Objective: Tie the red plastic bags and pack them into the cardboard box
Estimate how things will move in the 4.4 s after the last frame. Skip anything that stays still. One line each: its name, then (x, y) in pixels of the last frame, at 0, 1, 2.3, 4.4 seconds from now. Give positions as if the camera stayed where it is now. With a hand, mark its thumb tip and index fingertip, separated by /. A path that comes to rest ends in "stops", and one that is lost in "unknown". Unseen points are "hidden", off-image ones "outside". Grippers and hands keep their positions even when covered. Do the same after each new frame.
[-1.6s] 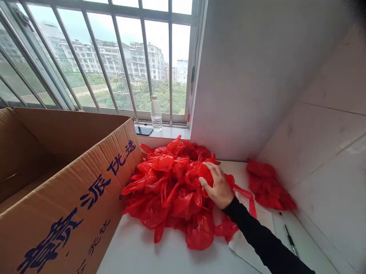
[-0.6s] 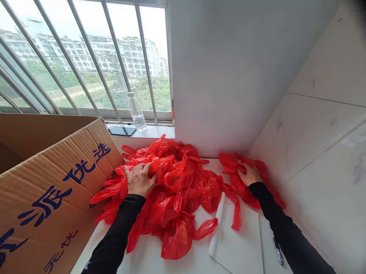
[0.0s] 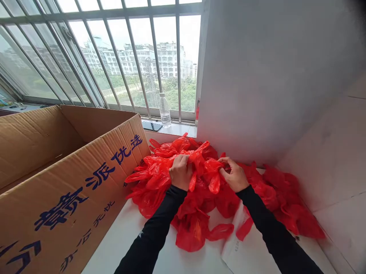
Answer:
red plastic bag: (197, 161) (185, 150) hidden hidden
red plastic bag: hidden (198, 185) (247, 177) hidden
left hand: (192, 162)/(191, 160) (178, 160)/(177, 158) (173, 161)/(170, 156) (195, 151)/(190, 146)
right hand: (219, 167)/(216, 160) (195, 207)/(189, 193) (251, 177)/(254, 160) (278, 168)/(280, 163)

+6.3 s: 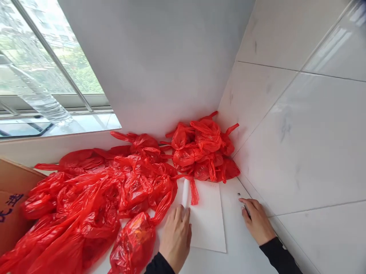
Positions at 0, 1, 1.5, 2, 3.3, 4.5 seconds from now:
red plastic bag: (150, 186) (133, 191) (162, 206) (169, 196) (163, 215) outside
red plastic bag: hidden (203, 134) (203, 143) hidden hidden hidden
red plastic bag: hidden hidden hidden (161, 125) (174, 148) hidden
white notebook: (203, 217) (208, 246) stops
black pen: (247, 211) (251, 221) (251, 221) (251, 221) (251, 221) hidden
left hand: (186, 227)/(191, 211) (138, 185)/(136, 185) (176, 216)/(183, 212) (158, 213)/(157, 210) (84, 216)/(78, 212) outside/(110, 256)
right hand: (243, 206)/(238, 200) (208, 126)/(208, 116) (148, 160)/(148, 150) (167, 121)/(167, 118) (201, 150)/(204, 137) outside

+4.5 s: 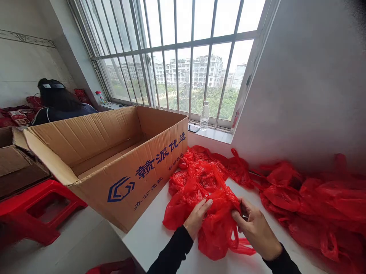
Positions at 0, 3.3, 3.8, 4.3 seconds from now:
red plastic bag: (217, 225) (197, 142) (139, 138) (145, 135)
left hand: (212, 200)/(218, 200) (189, 113)/(198, 123) (136, 120)/(136, 124) (150, 124)/(151, 129)
right hand: (231, 208)/(229, 210) (197, 114)/(189, 103) unknown

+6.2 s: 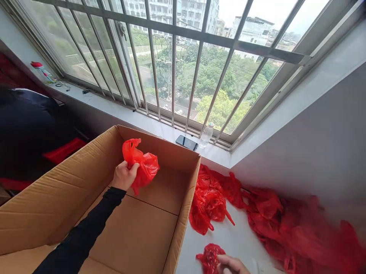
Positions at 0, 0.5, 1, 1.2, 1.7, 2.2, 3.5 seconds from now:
red plastic bag: (213, 259) (213, 259) (217, 258) (220, 258) (218, 226) (161, 175) (180, 170)
red plastic bag: (143, 167) (155, 189) (167, 167) (167, 167) (167, 167) hidden hidden
red plastic bag: hidden hidden hidden hidden hidden (220, 197) (165, 180)
left hand: (141, 160)/(138, 164) (159, 178)/(157, 175) (168, 172)/(165, 167) (183, 177)/(182, 169) (239, 244)/(223, 201) (163, 168)/(164, 170) (173, 169)/(172, 167)

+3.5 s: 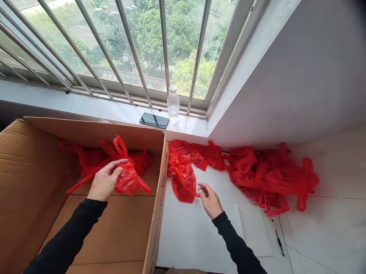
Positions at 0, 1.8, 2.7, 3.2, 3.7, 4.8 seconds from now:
red plastic bag: (127, 177) (142, 164) stops
red plastic bag: (184, 185) (67, 186) outside hidden hidden hidden
red plastic bag: hidden (181, 162) (135, 192) (80, 188) (80, 188) hidden
red plastic bag: hidden hidden (154, 166) (182, 154) (186, 179) (104, 184)
left hand: (126, 164)/(127, 161) (78, 187)/(73, 187) (96, 201)/(102, 185) unknown
right hand: (200, 189)/(197, 186) (179, 165)/(181, 163) (151, 211)/(152, 187) (186, 159)/(188, 157) (188, 178)/(190, 181) (197, 156)/(200, 154)

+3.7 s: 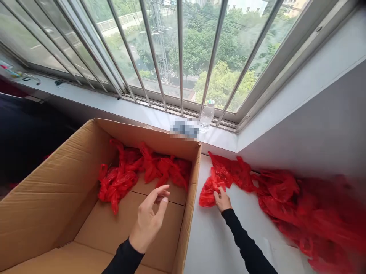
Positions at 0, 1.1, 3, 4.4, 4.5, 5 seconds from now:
red plastic bag: (212, 190) (142, 180) hidden hidden hidden hidden
red plastic bag: (224, 167) (222, 163) (179, 188) hidden hidden hidden
left hand: (166, 199)/(167, 189) (151, 197)/(149, 194) (172, 208)/(164, 200) unknown
right hand: (215, 191)/(216, 194) (225, 168)/(227, 166) (239, 175)/(241, 173) (265, 244)/(256, 234) (284, 229)/(275, 222) outside

